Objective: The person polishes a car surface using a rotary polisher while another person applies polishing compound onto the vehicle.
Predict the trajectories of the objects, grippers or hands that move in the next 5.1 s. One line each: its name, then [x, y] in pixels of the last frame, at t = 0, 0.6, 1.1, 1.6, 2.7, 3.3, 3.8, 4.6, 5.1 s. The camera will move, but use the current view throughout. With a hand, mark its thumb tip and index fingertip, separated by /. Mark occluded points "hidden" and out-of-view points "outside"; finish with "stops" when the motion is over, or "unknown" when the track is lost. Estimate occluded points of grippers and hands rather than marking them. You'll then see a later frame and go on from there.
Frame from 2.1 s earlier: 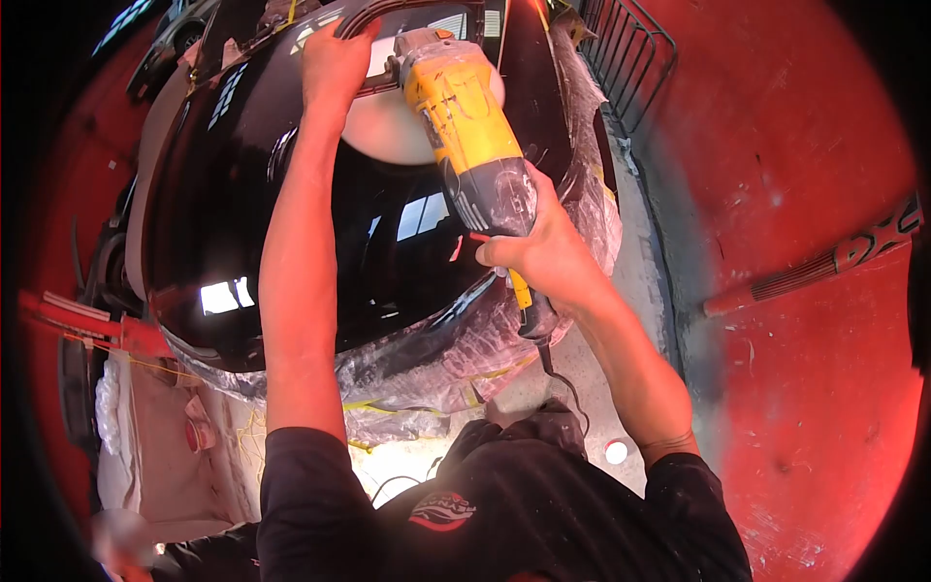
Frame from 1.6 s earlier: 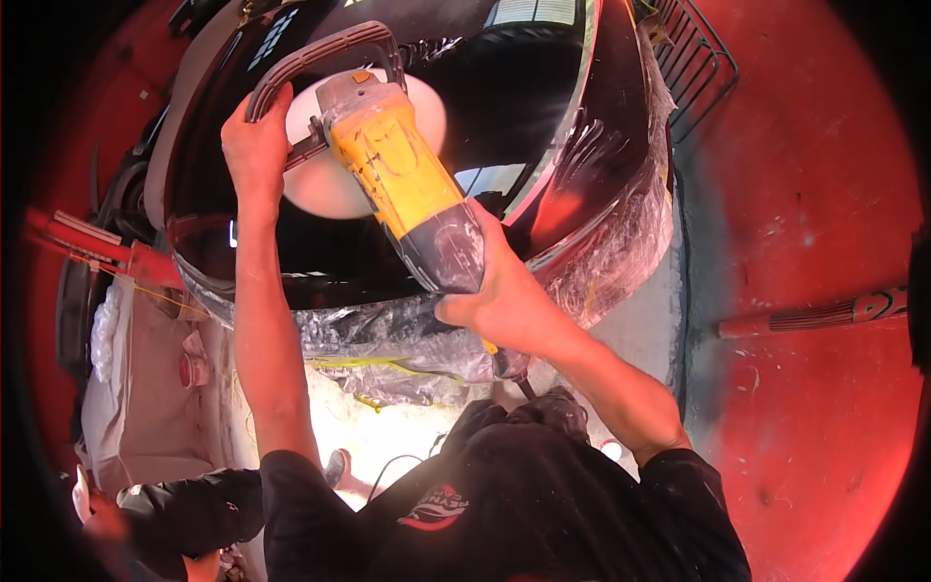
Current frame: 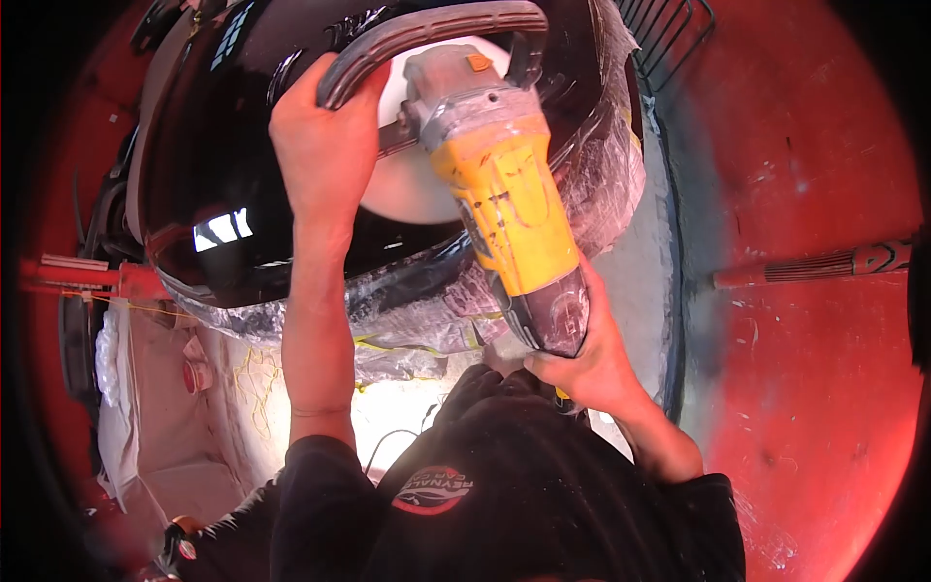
yellow rotary polisher with white pad: [498, 196] [426, 268] [539, 74] [364, 265] outside [316, 8] [283, 29] [270, 22] [229, 55]
left hand: [381, 66]/[372, 80] [305, 237]/[300, 252] outside [233, 232]/[235, 236] outside [264, 13]/[265, 19] [232, 34]/[230, 46] [234, 29]/[235, 38] [192, 65]/[197, 74]
right hand: [533, 355]/[576, 246] [526, 403]/[536, 297] [616, 275]/[610, 180] [482, 396]/[478, 278] [665, 87]/[642, 16] [392, 20]/outside [347, 40]/[355, 1] [317, 25]/outside [266, 49]/[282, 21]

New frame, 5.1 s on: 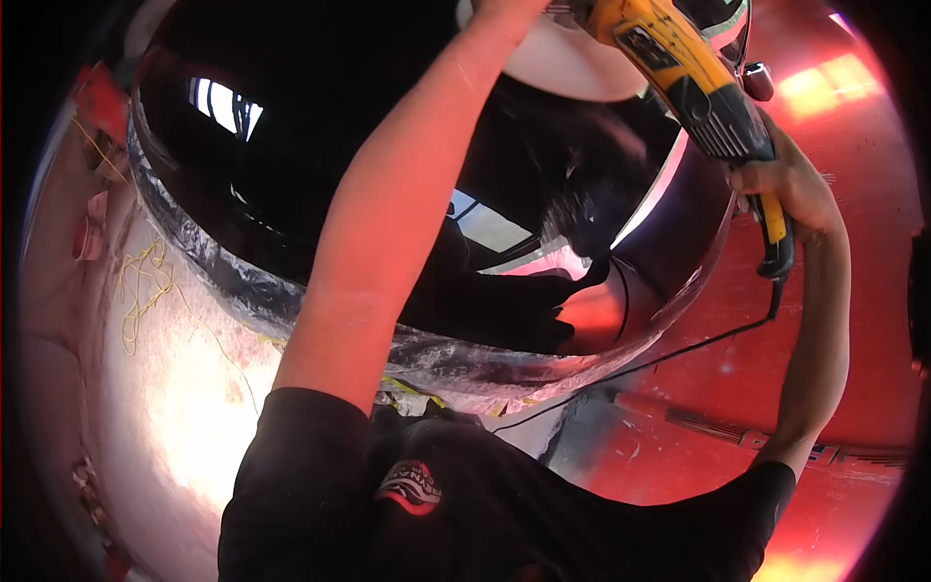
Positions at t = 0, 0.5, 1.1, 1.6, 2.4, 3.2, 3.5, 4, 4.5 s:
yellow rotary polisher with white pad: [647, 36] [764, 210] outside outside [750, 136] [735, 135] [728, 135] [753, 192] hidden
left hand: outside [735, 112]/[720, 104] outside outside [711, 56]/[696, 53] unknown
right hand: [740, 181]/[720, 122] [794, 346]/[797, 278] [719, 83]/[701, 42] [720, 96]/[697, 65] [803, 260]/[797, 201] unknown

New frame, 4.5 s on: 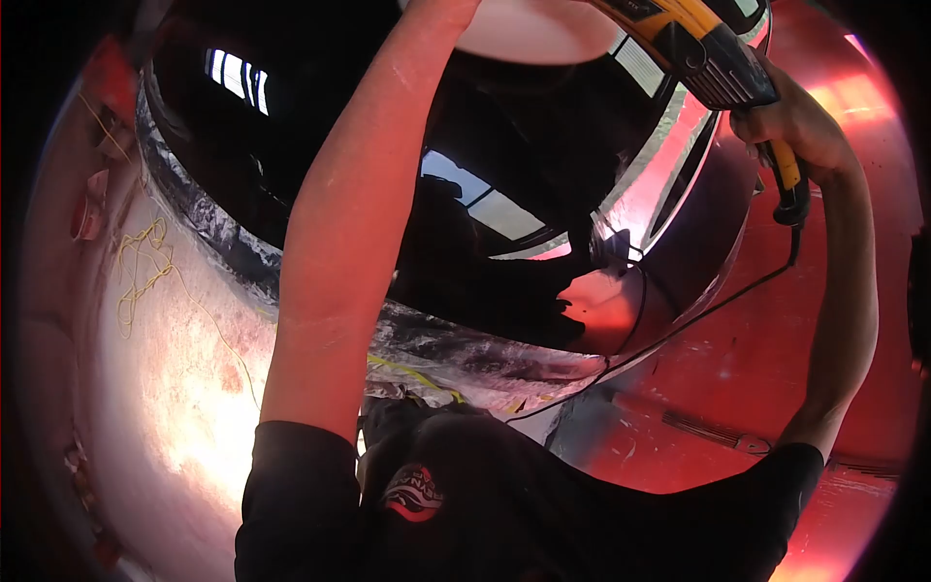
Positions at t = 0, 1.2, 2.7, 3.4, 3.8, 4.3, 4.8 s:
yellow rotary polisher with white pad: hidden [705, 111] [770, 349] [544, 51] [669, 232] [746, 372] [757, 181]

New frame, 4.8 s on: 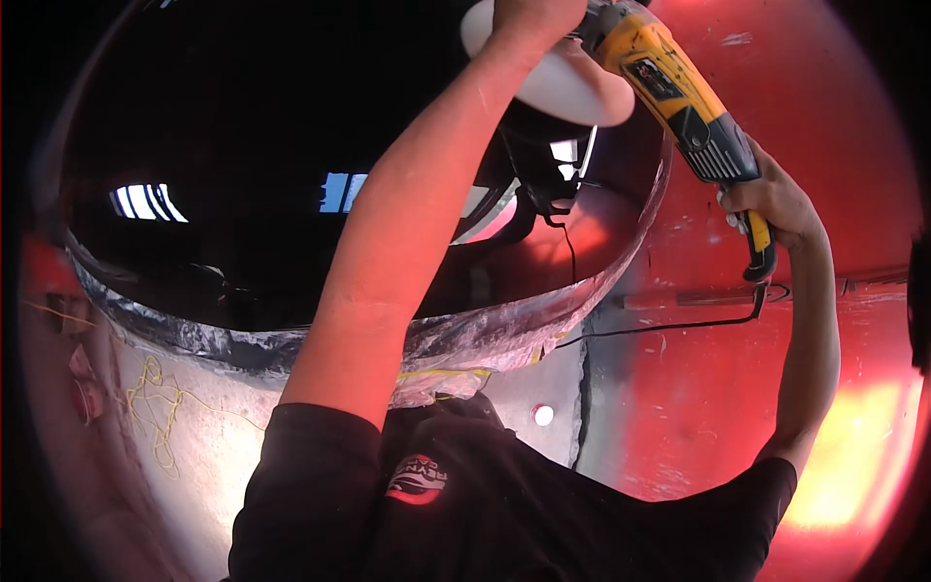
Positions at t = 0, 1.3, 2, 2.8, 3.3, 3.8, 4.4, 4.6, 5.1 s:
yellow rotary polisher with white pad: [655, 73] [677, 74] [645, 37] [692, 251] [675, 60] [704, 185] [717, 166] [709, 170] [688, 324]
left hand: outside [632, 3]/outside outside [675, 214]/[666, 177] outside [679, 121]/[659, 101] [712, 93]/[694, 83] [697, 94]/[684, 78] [686, 291]/[692, 276]
right hand: [729, 205]/[711, 144] [754, 198]/[739, 144] [732, 164]/[712, 111] [719, 393]/[725, 316] [737, 171]/[720, 135] [741, 333]/[740, 265] [737, 288]/[731, 243] [724, 284]/[721, 240] [673, 433]/[691, 372]

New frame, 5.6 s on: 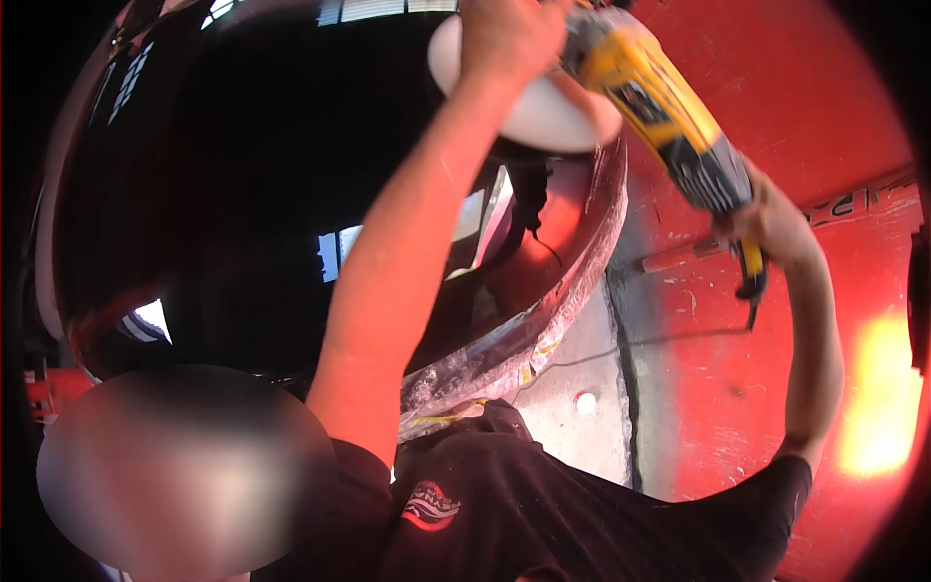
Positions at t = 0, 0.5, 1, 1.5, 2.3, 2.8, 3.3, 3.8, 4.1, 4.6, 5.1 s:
yellow rotary polisher with white pad: [640, 90] [645, 197] [575, 392] [409, 471] [549, 432] [569, 422] [591, 409] [373, 472] [490, 423] [348, 478] [586, 419]
left hand: outside [608, 106]/[582, 98] [505, 418]/[492, 425] [315, 503]/[304, 517] [533, 456]/[540, 462] [561, 439]/[562, 448] [579, 394]/[570, 402] [223, 444]/[219, 456] [413, 350]/[385, 351] [209, 476]/[202, 473] [574, 422]/[568, 436]
right hand: [720, 232]/[703, 176] [684, 331]/[681, 260] [590, 465]/[611, 403] [475, 517]/[483, 457] [531, 494]/[544, 443] [551, 489]/[563, 436] [570, 483]/[586, 437] [447, 530]/[454, 451] [489, 506]/[517, 431] [434, 532]/[431, 458] [580, 491]/[589, 429]

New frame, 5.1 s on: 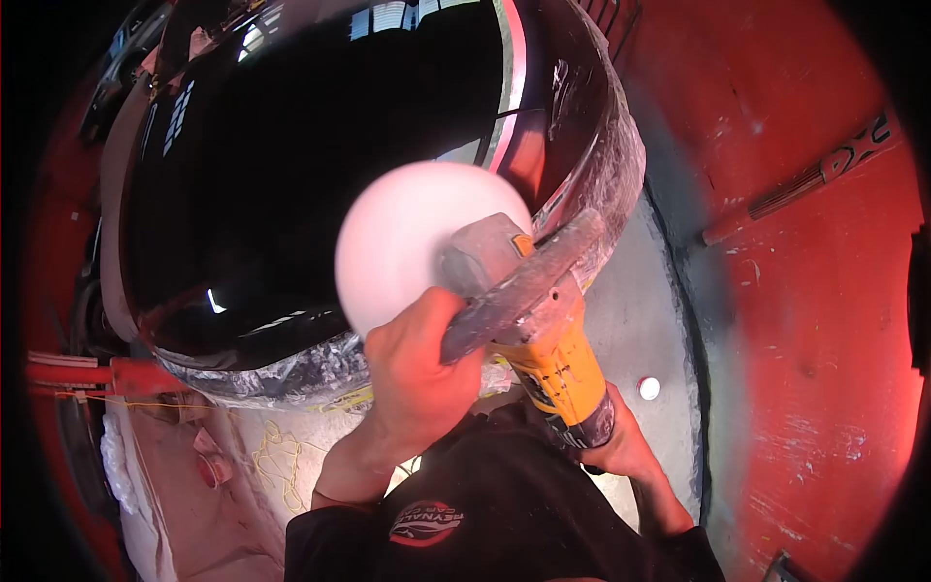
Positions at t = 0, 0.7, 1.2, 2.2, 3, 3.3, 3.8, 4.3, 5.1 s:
yellow rotary polisher with white pad: [541, 342] [654, 190] [647, 156] [610, 71] [647, 252] [696, 187] [706, 177] [702, 73] [716, 120]
left hand: [474, 313]/[454, 320] [611, 98]/[595, 99] [595, 67]/[573, 69] outside [614, 226]/[594, 237] [679, 132]/[666, 143] [688, 145]/[676, 160] [657, 25]/[647, 31] [689, 94]/[678, 101]
right hand: [567, 451]/[582, 377] [679, 325]/[673, 265] [685, 295]/[679, 230] [683, 208]/[667, 154] [683, 348]/[677, 279] [727, 285]/[709, 225] [757, 254]/[732, 198] [768, 151]/[744, 117] [773, 193]/[744, 141]

